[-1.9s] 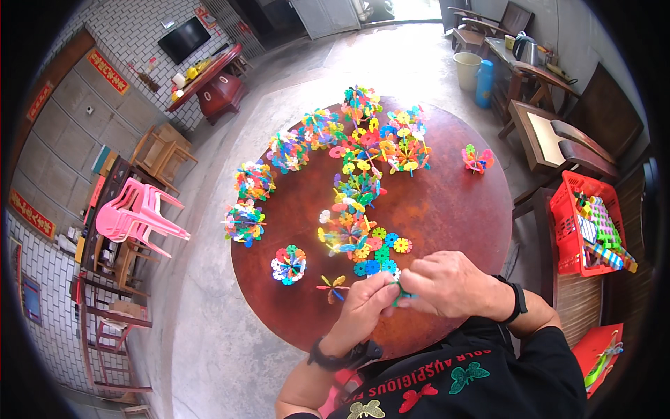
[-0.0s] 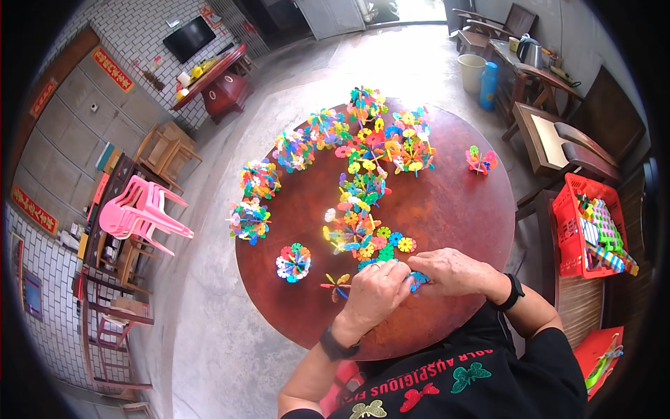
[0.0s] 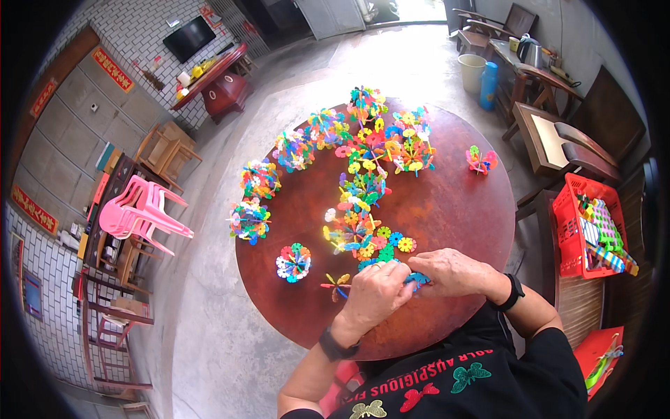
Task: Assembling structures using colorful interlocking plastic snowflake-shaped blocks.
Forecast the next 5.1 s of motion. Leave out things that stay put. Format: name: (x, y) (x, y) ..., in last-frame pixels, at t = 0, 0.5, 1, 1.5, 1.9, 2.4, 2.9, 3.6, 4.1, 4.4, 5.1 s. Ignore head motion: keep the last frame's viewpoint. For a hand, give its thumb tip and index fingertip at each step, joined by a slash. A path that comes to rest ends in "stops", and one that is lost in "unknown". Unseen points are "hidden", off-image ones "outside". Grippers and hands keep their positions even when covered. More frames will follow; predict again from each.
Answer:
small blue snowflake block cluster: (417, 280) (423, 301) (441, 351) (433, 324) (409, 256) (401, 264) (403, 284) (412, 300) (415, 307) (486, 267) (425, 242)
left hand: (410, 278)/(403, 274) (420, 307)/(406, 304) (426, 349)/(410, 355) (409, 329)/(404, 329) (391, 271)/(395, 267) (395, 252)/(397, 267) (400, 281)/(394, 277) (398, 304)/(395, 302) (402, 311)/(396, 314) (336, 307)/(331, 314) (385, 245)/(381, 245)
right hand: (414, 291)/(416, 271) (422, 310)/(422, 293) (441, 356)/(447, 332) (428, 330)/(430, 306) (425, 256)/(409, 228) (418, 267)/(403, 250) (405, 293)/(399, 274) (402, 322)/(400, 299) (410, 319)/(409, 300) (482, 276)/(487, 264) (421, 252)/(422, 235)

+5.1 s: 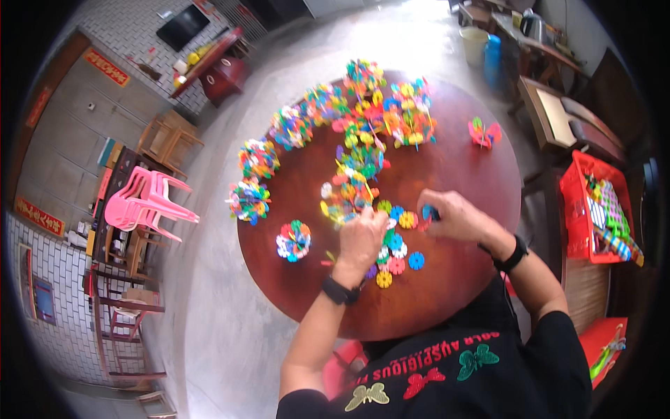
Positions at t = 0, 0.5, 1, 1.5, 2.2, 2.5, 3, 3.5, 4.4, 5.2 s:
small blue snowflake block cluster: (428, 215) (425, 218) (425, 242) (434, 299) (407, 209) (412, 212) (411, 267) (527, 170) (421, 215) (421, 215)
star-shaped snowflake block structure: (329, 261) (329, 261) (329, 261) (329, 261) (329, 261) (329, 261) (329, 261) (329, 261) (342, 261) (410, 249)
left hand: (387, 218)/(383, 218) (420, 237)/(414, 227) (413, 239)/(407, 232) (417, 293)/(414, 289) (370, 225)/(365, 218) (388, 212)/(381, 201) (404, 271)/(392, 268) (295, 297)/(290, 297) (332, 254)/(340, 244) (387, 254)/(390, 237)
right hand: (424, 226)/(425, 207) (420, 234)/(423, 209) (418, 228)/(423, 230) (436, 276)/(446, 283) (417, 208)/(424, 209) (416, 208)/(422, 215) (403, 255)/(410, 268) (524, 167)/(516, 147) (427, 210)/(422, 193) (410, 264)/(398, 232)

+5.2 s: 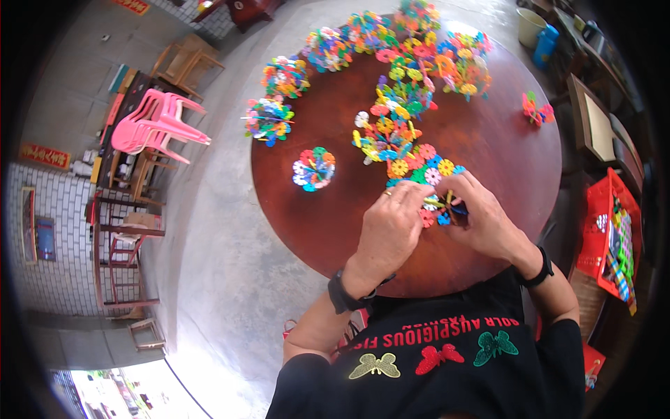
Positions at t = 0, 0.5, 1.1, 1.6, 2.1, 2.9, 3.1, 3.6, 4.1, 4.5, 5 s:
star-shaped snowflake block structure: (445, 206) (493, 203) (475, 194) (463, 192) (466, 200) (481, 184) (469, 198) (454, 197) (498, 213) (548, 234) (459, 203)
left hand: (420, 206)/(429, 188) (386, 211)/(388, 205) (391, 186)/(394, 183) (445, 204)/(438, 183) (440, 209)/(436, 213) (409, 185)/(420, 156) (446, 202)/(459, 179) (441, 202)/(436, 196) (444, 227)/(439, 239) (349, 190)/(347, 197) (415, 194)/(412, 179)
right hand: (442, 223)/(438, 185) (502, 205)/(502, 181) (472, 204)/(472, 177) (456, 203)/(460, 175) (461, 200)/(465, 181) (479, 207)/(469, 161) (472, 227)/(459, 180) (453, 214)/(460, 188) (452, 246)/(446, 233) (538, 228)/(550, 218) (458, 198)/(463, 191)

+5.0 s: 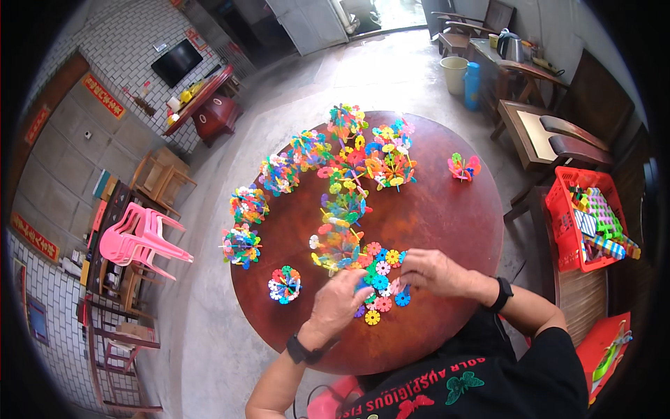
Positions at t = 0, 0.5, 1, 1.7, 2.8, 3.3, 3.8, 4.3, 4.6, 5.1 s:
star-shaped snowflake block structure: (401, 285) (392, 299) (432, 248) (399, 285) (414, 260) (403, 285) (408, 325) (449, 248) (400, 241) (382, 254)
pale pink snowflake block: hidden hidden (314, 310) hidden (344, 298) stops
left hand: (368, 288)/(363, 275) (388, 301)/(384, 301) (320, 306)/(319, 307) (375, 289)/(374, 279) (303, 288)/(300, 290) (376, 292)/(370, 275) (374, 321)/(373, 332) (307, 324)/(304, 322) (355, 292)/(355, 290) (314, 284)/(308, 270)
right hand: (402, 280)/(405, 273) (398, 305)/(401, 293) (434, 250)/(438, 243) (406, 283)/(404, 277) (418, 258)/(428, 270) (408, 286)/(411, 282) (410, 329)/(414, 317) (459, 248)/(463, 237) (408, 237)/(404, 233) (396, 259)/(390, 249)

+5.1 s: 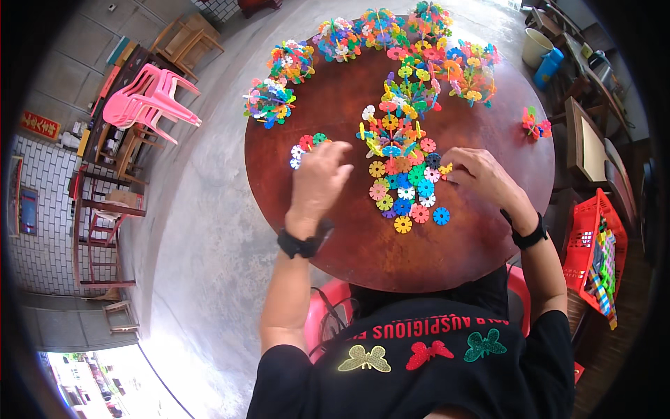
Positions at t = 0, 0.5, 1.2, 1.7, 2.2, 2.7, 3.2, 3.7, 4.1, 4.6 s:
small multicolored snowflake block ball: (308, 151) (320, 157) (478, 230) (529, 321) (471, 159) (476, 208) (584, 201) (462, 185) (476, 179) (476, 179)
teal snowflake block: hidden hidden hidden hidden hidden hidden (257, 200) (415, 168) (442, 239) (386, 183)
orange snowflake block: hidden hidden hidden hidden hidden hidden hidden hidden (460, 238) (489, 156)
left hand: (350, 164)/(349, 147) (314, 152)/(311, 152) (453, 224)/(443, 214) (436, 285)/(398, 267) (402, 177)/(401, 167) (448, 215)/(438, 205) (234, 179)/(252, 187) (421, 170)/(415, 172) (450, 223)/(431, 228) (385, 171)/(380, 169)
right hand: (452, 172)/(450, 159) (469, 185)/(465, 171) (463, 257)/(466, 205) (500, 366)/(507, 284) (467, 165)/(469, 138) (476, 220)/(463, 176) (600, 202)/(586, 136) (449, 175)/(452, 150) (457, 245)/(468, 233) (486, 159)/(490, 152)

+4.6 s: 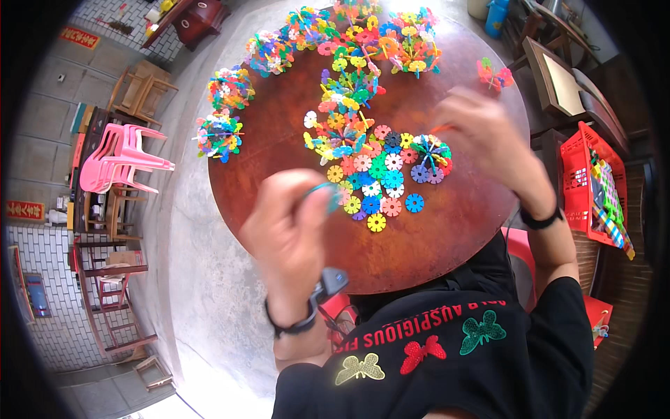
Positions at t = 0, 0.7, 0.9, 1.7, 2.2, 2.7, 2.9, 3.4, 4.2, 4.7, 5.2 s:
small multicolored snowflake block ball: (430, 157) (430, 157) (399, 179) (537, 228) (441, 191) (537, 208) (476, 163) (431, 169) (441, 255) (564, 195) (427, 170)
orange snowflake block: (442, 129) hidden hidden (413, 160) stops
periwinkle snowflake block: hidden hidden hidden (307, 255) (408, 234) (220, 323) (328, 195) (340, 185) (358, 169) stops
periwinkle snowflake block: hidden hidden hidden hidden hidden (557, 253) (484, 147) (397, 164) stops
lilac snowflake block: hidden hidden hidden hidden hidden hidden hidden hidden (424, 253) (310, 189) hidden
left hand: (322, 184)/(317, 183) (367, 173)/(358, 162) (389, 183)/(369, 169) (258, 264)/(271, 252) (402, 226)/(390, 234) (225, 332)/(223, 309) (327, 190)/(315, 191) (370, 174)/(360, 162) (427, 246)/(425, 251) (306, 178)/(302, 182) (391, 174)/(382, 171)
right hand: (442, 131)/(444, 122) (440, 165)/(416, 145) (421, 176)/(398, 150) (519, 251)/(543, 200) (421, 216)/(411, 193) (542, 226)/(550, 178) (473, 153)/(489, 133) (415, 153)/(426, 140) (442, 273)/(450, 234) (586, 206)/(559, 153) (412, 134)/(424, 147)

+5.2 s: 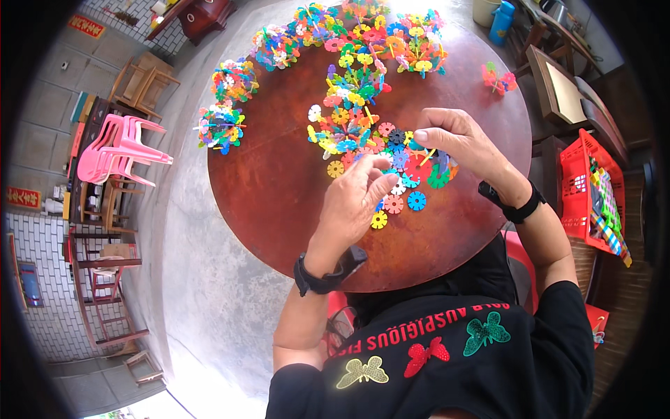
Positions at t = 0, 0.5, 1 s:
small multicolored snowflake block ball: (432, 166) (413, 193) (435, 239)
left hand: (395, 171)/(385, 167) (390, 188)/(403, 194) (423, 240)/(415, 245)
right hand: (417, 131)/(428, 145) (418, 190)/(416, 155) (447, 247)/(465, 233)

